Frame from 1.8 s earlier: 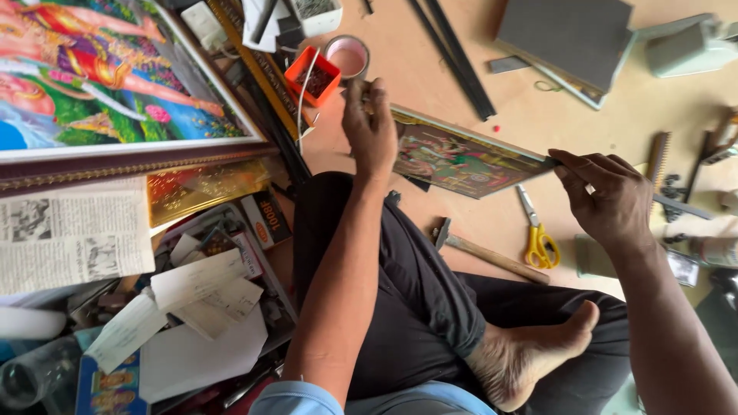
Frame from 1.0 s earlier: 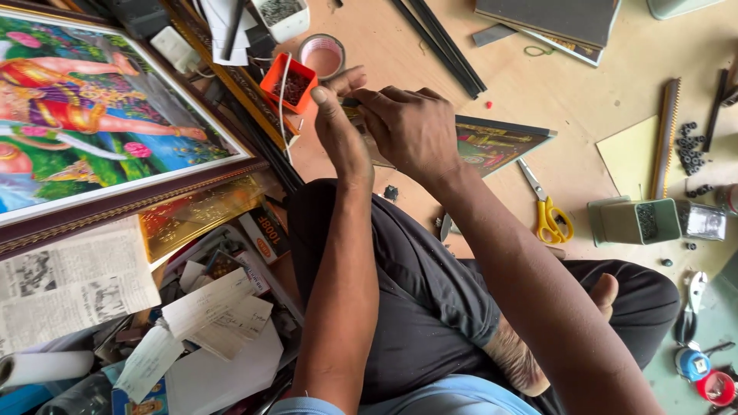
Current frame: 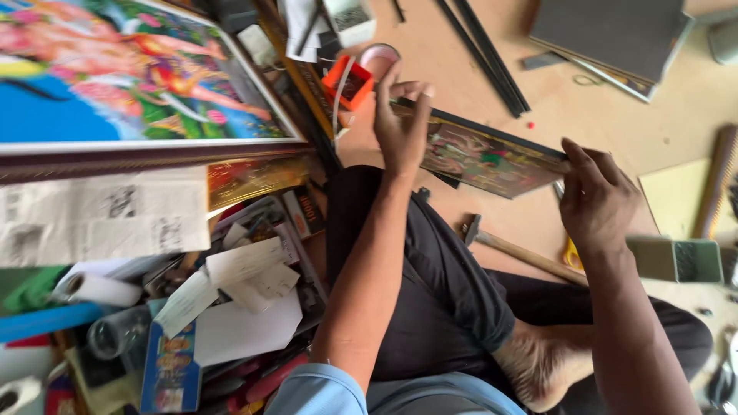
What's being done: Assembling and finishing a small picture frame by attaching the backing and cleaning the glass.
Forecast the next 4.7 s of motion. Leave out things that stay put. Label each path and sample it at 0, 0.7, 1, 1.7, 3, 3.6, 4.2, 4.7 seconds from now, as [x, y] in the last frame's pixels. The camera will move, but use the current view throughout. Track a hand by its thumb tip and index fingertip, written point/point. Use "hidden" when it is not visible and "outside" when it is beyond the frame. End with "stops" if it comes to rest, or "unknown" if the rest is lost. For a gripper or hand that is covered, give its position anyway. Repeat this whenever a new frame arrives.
small colourful picture panel: [484, 158] [491, 162] [482, 159] [488, 160] [505, 159] [470, 149] [458, 149] [458, 147]
black frame strip: [484, 130] [500, 139] [487, 136] [492, 134] [515, 136] [475, 132] stops
left hand: [427, 89]/[400, 63] [444, 97]/[411, 70] [442, 99]/[409, 72] [445, 99]/[415, 78] [508, 137]/[509, 126] [483, 137]/[478, 121] [476, 134]/[473, 127] [466, 138]/[473, 132]
right hand: [569, 167]/[561, 147] [563, 184]/[617, 147] [554, 160]/[552, 154] [559, 156]/[559, 157] [692, 255]/[694, 249] [706, 245]/[709, 244] [720, 223]/[696, 228] [502, 122]/[498, 124]

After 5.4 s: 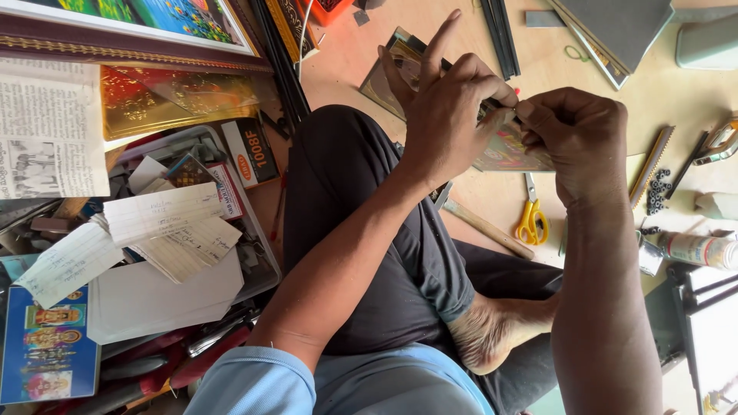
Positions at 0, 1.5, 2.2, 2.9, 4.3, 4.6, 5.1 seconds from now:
small colourful picture panel: [479, 119] [479, 120] [484, 117] [495, 121] [495, 128] [497, 122] [492, 128]
black frame strip: [498, 96] [495, 98] [499, 104] stops
wooden-handled hammer: [484, 226] [484, 226] [484, 226] [495, 231] [575, 167] [615, 168] [628, 158]
right hand: [520, 105]/[523, 107] [516, 110]/[521, 115] [495, 201]/[501, 191] [519, 253]/[522, 235] [586, 211]/[607, 179] [619, 225]/[642, 195] [612, 262]/[607, 236]

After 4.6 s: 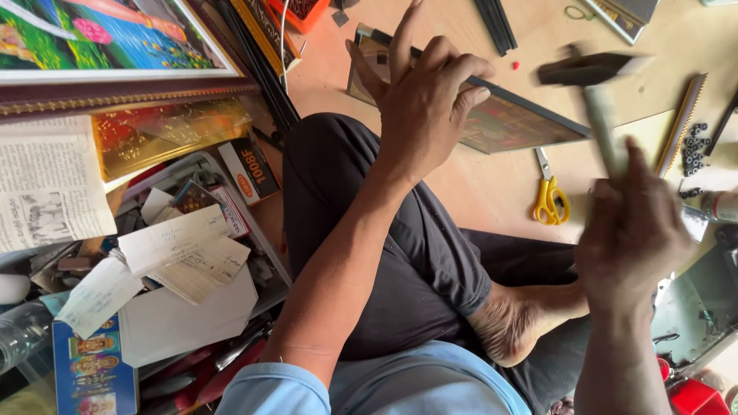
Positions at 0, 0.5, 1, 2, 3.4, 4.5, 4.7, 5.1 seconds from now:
small colourful picture panel: [470, 100] [469, 107] [468, 107] [456, 104] [466, 90] [493, 82] [494, 74] [536, 119]
black frame strip: [475, 81] [474, 84] [475, 85] [470, 93] [474, 88] [494, 80] [494, 72] hidden
wooden-handled hammer: [604, 124] [617, 112] [604, 143] [465, 212] [489, 217] stops
black frame strip: hidden hidden hidden hidden hidden hidden outside [633, 82]
left hand: [488, 91]/[490, 81] [478, 86]/[476, 77] [481, 94]/[479, 84] [525, 128]/[536, 108] [548, 134]/[544, 94] [574, 124]/[543, 102] [586, 108]/[546, 87] [464, 57]/[458, 61]
right hand: [614, 185]/[631, 149] [617, 224]/[607, 197] [605, 207]/[622, 184] [488, 228]/[495, 215] [707, 150]/[701, 148] unknown

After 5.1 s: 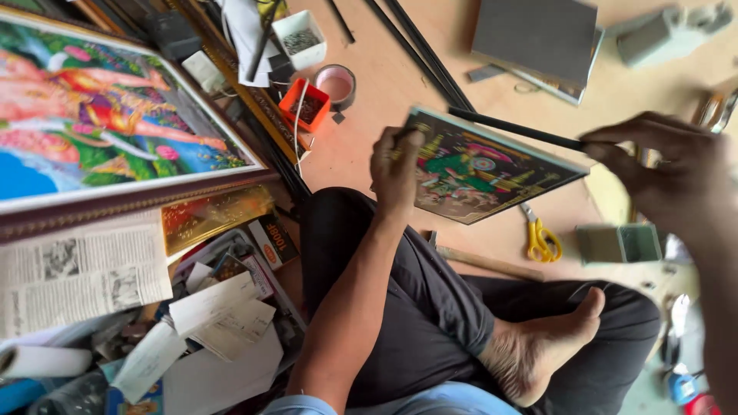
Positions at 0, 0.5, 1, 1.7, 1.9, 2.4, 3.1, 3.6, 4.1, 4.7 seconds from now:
small colourful picture panel: [482, 169] [462, 172] [477, 177] [473, 177] [469, 180] [472, 182] [470, 182] [464, 184] [463, 174] [461, 174]
black frame strip: [536, 134] [478, 138] [487, 155] [485, 154] [479, 157] [487, 159] [487, 160] [512, 153] [542, 167] [577, 185]
left hand: [415, 135]/[415, 138] [428, 138]/[414, 108] [443, 145]/[437, 132] [439, 145]/[435, 129] [436, 149]/[432, 137] [442, 150]/[438, 137] [436, 150]/[434, 130] [436, 151]/[435, 139] [429, 134]/[434, 128] [426, 131]/[432, 131]
right hand: [591, 151]/[592, 144] [539, 150]/[534, 147] [543, 166]/[538, 162] [553, 185]/[554, 170] [544, 189]/[550, 173] [547, 194]/[552, 180] [546, 195]/[552, 184] [585, 168]/[587, 165] [678, 177]/[670, 186] [554, 183]/[556, 171]

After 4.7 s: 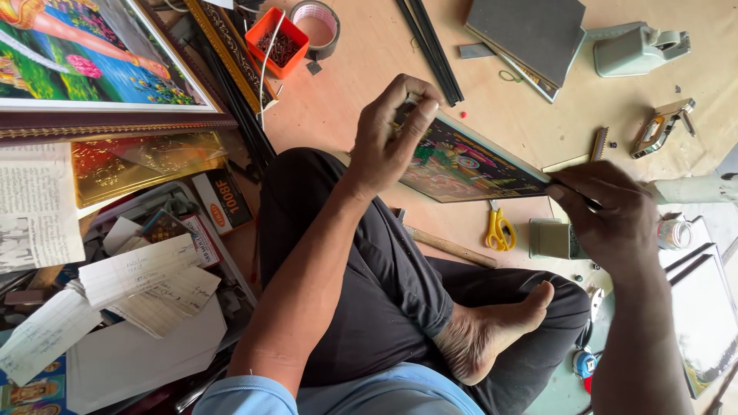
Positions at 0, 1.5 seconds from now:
black frame strip: [574, 194] [492, 144]
left hand: [433, 102]/[437, 103] [454, 110]/[446, 102]
right hand: [550, 187]/[555, 175] [540, 164]/[539, 163]

